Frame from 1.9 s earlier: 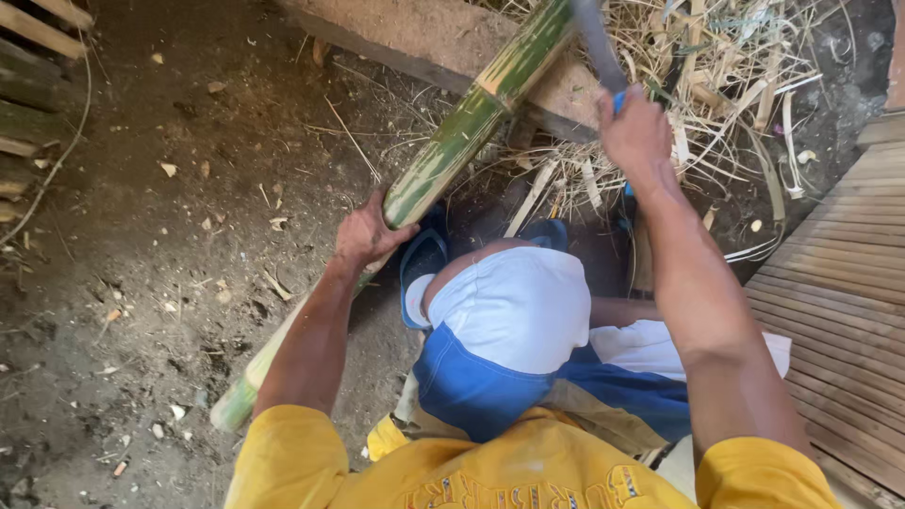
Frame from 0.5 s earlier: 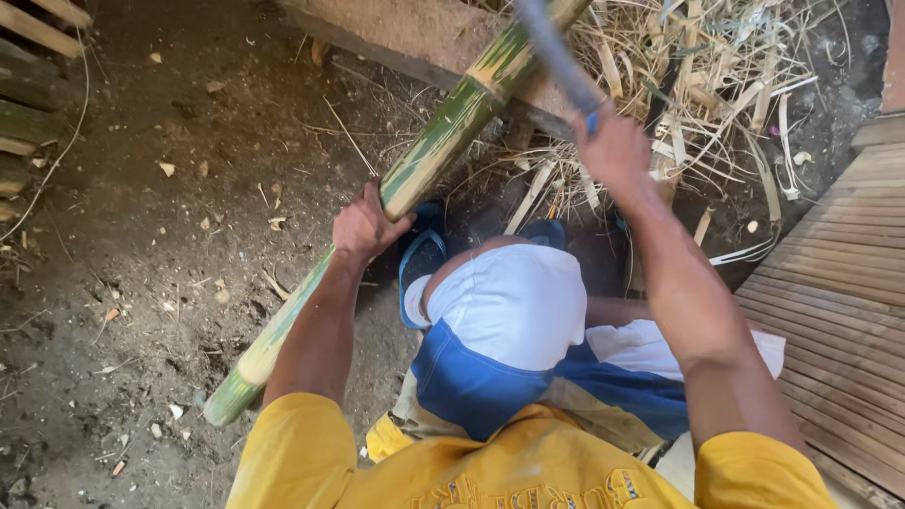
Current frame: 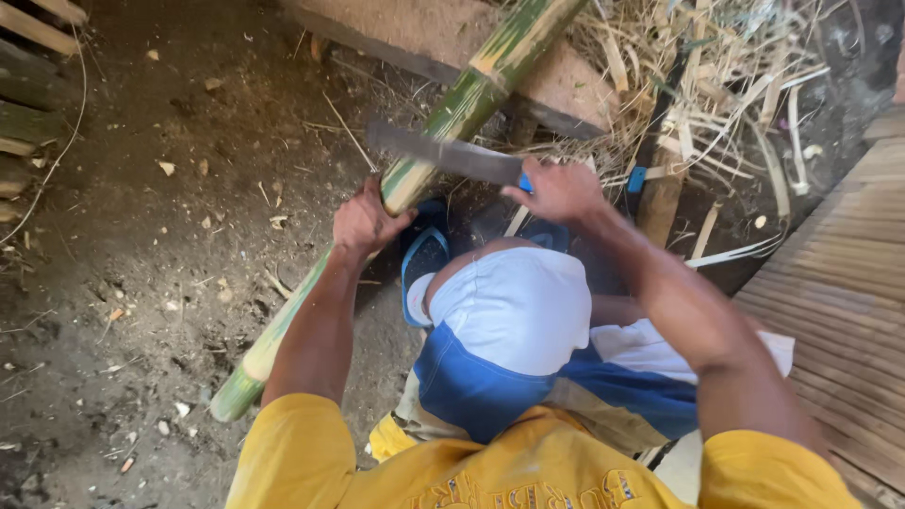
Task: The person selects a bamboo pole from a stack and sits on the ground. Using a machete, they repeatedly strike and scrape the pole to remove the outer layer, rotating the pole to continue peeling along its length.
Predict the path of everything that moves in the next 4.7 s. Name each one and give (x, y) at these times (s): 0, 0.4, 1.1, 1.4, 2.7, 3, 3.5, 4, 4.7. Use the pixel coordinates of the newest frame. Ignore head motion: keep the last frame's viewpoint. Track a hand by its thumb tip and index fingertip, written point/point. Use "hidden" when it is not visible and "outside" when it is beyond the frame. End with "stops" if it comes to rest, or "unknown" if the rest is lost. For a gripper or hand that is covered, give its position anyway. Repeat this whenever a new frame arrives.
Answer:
green bamboo pole: (413, 174) (415, 175) (426, 154) (417, 174) (422, 182) (436, 154) (424, 174) (418, 175) (426, 156)
machete with blue handle: (464, 158) (559, 61) (449, 175) (515, 67) (455, 170) (455, 183) (581, 39) (503, 92) (444, 182)
right hand: (515, 178)/(544, 161) (579, 121)/(608, 122) (505, 186)/(534, 167) (535, 121)/(569, 116) (507, 181)/(537, 169) (507, 189)/(536, 169) (600, 120)/(615, 124) (517, 163)/(547, 158) (498, 195)/(529, 181)

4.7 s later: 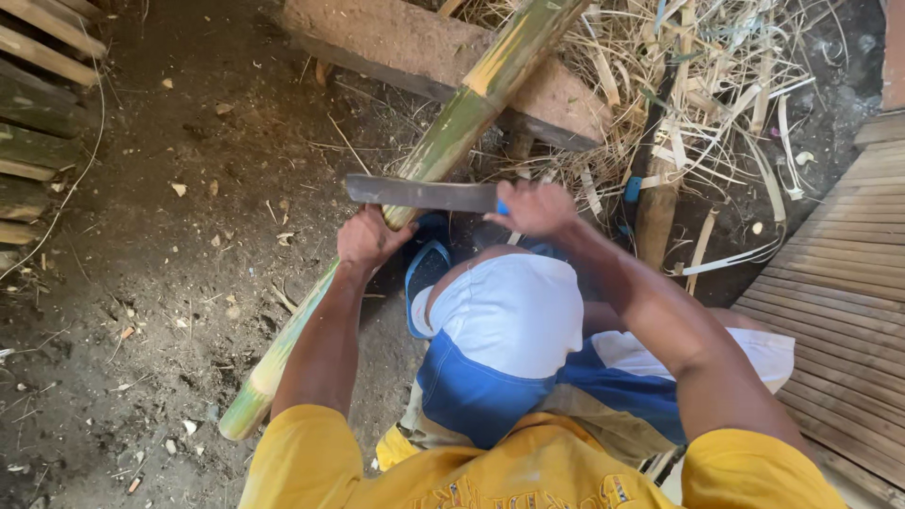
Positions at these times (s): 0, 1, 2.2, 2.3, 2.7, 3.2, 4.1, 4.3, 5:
green bamboo pole: (420, 173) (419, 191) (413, 197) (415, 186) (407, 193) (411, 190) (416, 184) (417, 198) (400, 223)
machete with blue handle: (438, 197) (470, 122) (449, 184) (496, 105) (444, 181) (562, 73) (586, 78) (556, 90) (535, 107)
left hand: (414, 226)/(374, 200) (424, 240)/(376, 201) (419, 229)/(376, 202) (418, 229)/(375, 205) (412, 225)/(378, 208) (412, 222)/(376, 200) (415, 220)/(381, 182) (458, 163)/(425, 101) (450, 197)/(413, 141)
right hand: (491, 205)/(520, 190) (501, 177)/(531, 178) (500, 210)/(526, 188) (527, 158)/(557, 151) (493, 203)/(523, 184) (557, 113)/(578, 120) (578, 142)/(600, 141) (573, 169)/(599, 159) (559, 188)/(584, 169)

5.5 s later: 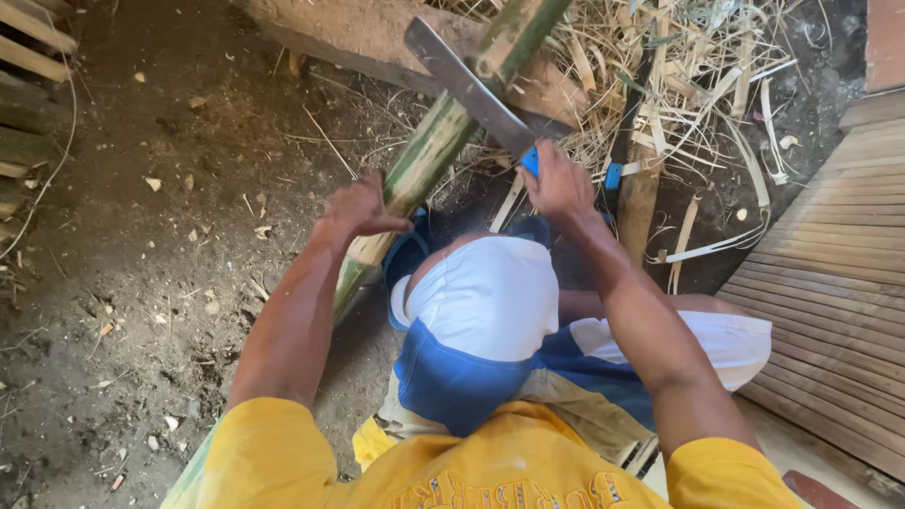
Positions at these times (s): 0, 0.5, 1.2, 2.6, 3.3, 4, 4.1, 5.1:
green bamboo pole: (371, 247) (386, 208) (389, 204) (396, 202) (401, 197) (392, 204) (389, 199) (394, 209)
machete with blue handle: (479, 103) (462, 86) (448, 118) (484, 97) (624, 52) (523, 75) (440, 150) (596, 45)
right hand: (526, 171)/(546, 147) (517, 144)/(528, 132) (510, 174)/(523, 153) (512, 153)/(542, 149) (611, 104)/(614, 121) (545, 134)/(573, 133) (488, 190)/(519, 177) (588, 108)/(600, 124)

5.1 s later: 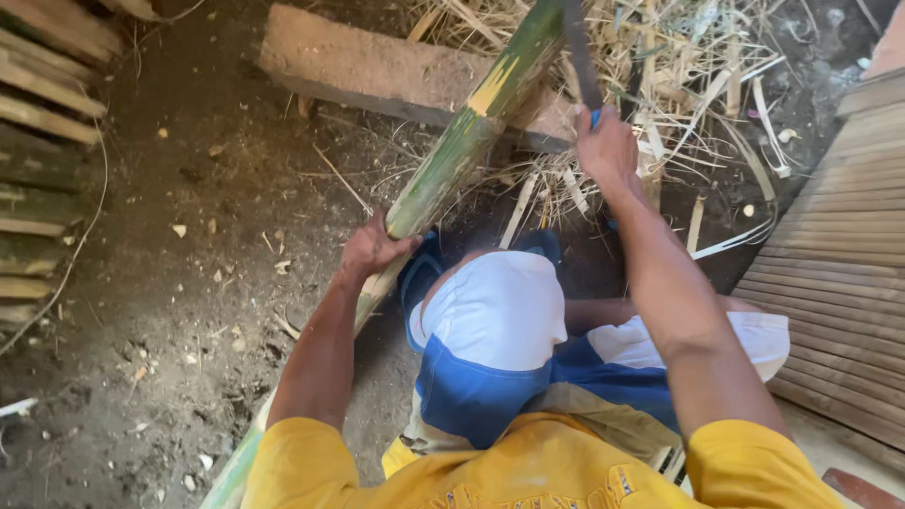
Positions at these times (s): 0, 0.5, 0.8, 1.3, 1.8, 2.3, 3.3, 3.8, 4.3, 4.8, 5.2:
machete with blue handle: (580, 57) (482, 112) (484, 133) (484, 120) (557, 56) (455, 164) (522, 75) (571, 63) (477, 121) (479, 122) (449, 183)
right hand: (578, 116)/(592, 130) (512, 160)/(543, 159) (526, 173)/(548, 157) (512, 166)/(543, 166) (572, 123)/(593, 128) (495, 201)/(521, 191) (539, 136)/(568, 130) (584, 119)/(609, 121) (511, 179)/(541, 170) (513, 172)/(544, 170) (503, 211)/(518, 175)

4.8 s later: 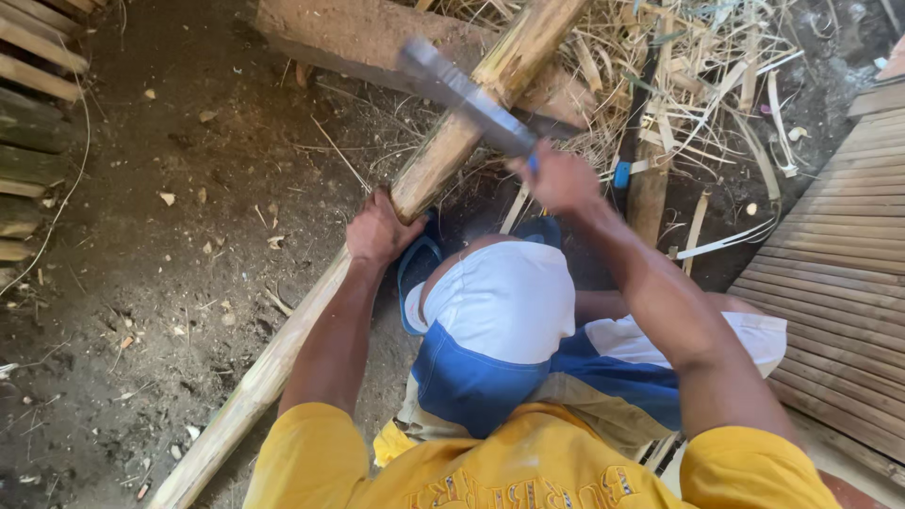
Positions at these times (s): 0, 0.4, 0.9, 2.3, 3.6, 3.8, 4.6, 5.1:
machete with blue handle: (481, 107) (448, 170) (495, 93) (483, 87) (465, 118) (499, 85) (511, 71) (553, 49)
left hand: (425, 220)/(381, 193) (422, 216)/(378, 189) (418, 221)/(377, 193) (426, 230)/(380, 198) (420, 225)/(379, 200) (420, 225)/(379, 202) (415, 227)/(372, 176) (419, 225)/(371, 194)
right hand: (513, 161)/(545, 160) (502, 200)/(518, 164) (525, 142)/(556, 142) (511, 143)/(544, 140) (501, 169)/(531, 160) (525, 137)/(553, 125) (535, 135)/(566, 130) (551, 108)/(568, 120)

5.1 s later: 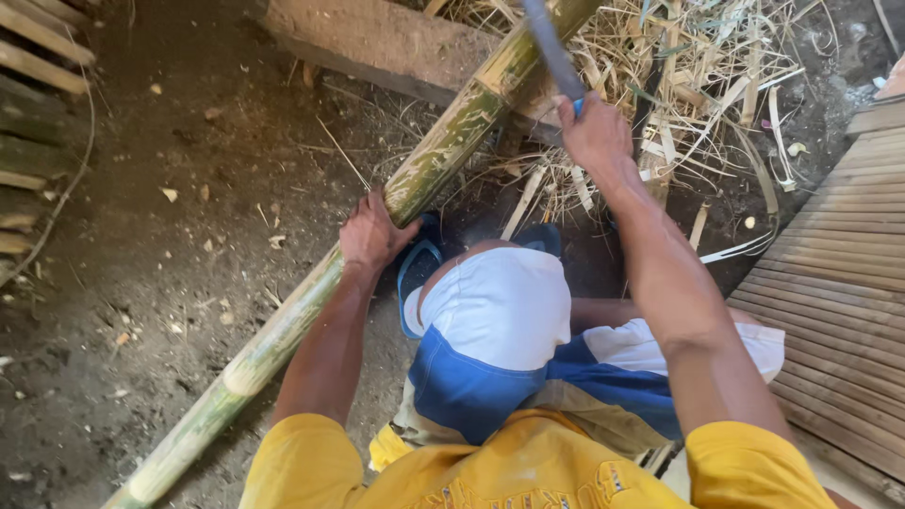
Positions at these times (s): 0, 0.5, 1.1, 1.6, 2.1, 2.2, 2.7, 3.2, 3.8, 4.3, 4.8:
green bamboo pole: (399, 202) (394, 198) (385, 194) (379, 189) (374, 189) (366, 197) (345, 229) (202, 208) outside (339, 58) (434, 157)
machete with blue handle: (554, 54) (479, 83) (437, 153) (481, 81) (556, 35) (545, 38) (495, 67) (470, 62) (436, 76) (500, 38) (555, 104)
left hand: (418, 225)/(370, 193) (414, 218)/(370, 191) (405, 212)/(371, 193) (395, 208)/(373, 189) (387, 209)/(369, 192) (381, 205)/(360, 185) (350, 215)/(364, 203) (233, 191)/(245, 176) outside (374, 118)/(301, 33) (420, 221)/(387, 172)
right hand: (551, 112)/(568, 125) (503, 135)/(531, 142) (491, 176)/(519, 165) (515, 129)/(541, 134) (556, 106)/(564, 115) (553, 117)/(581, 113) (549, 122)/(555, 116) (528, 145)/(534, 130) (505, 165)/(523, 140) (517, 146)/(540, 137) (544, 167)/(554, 171)

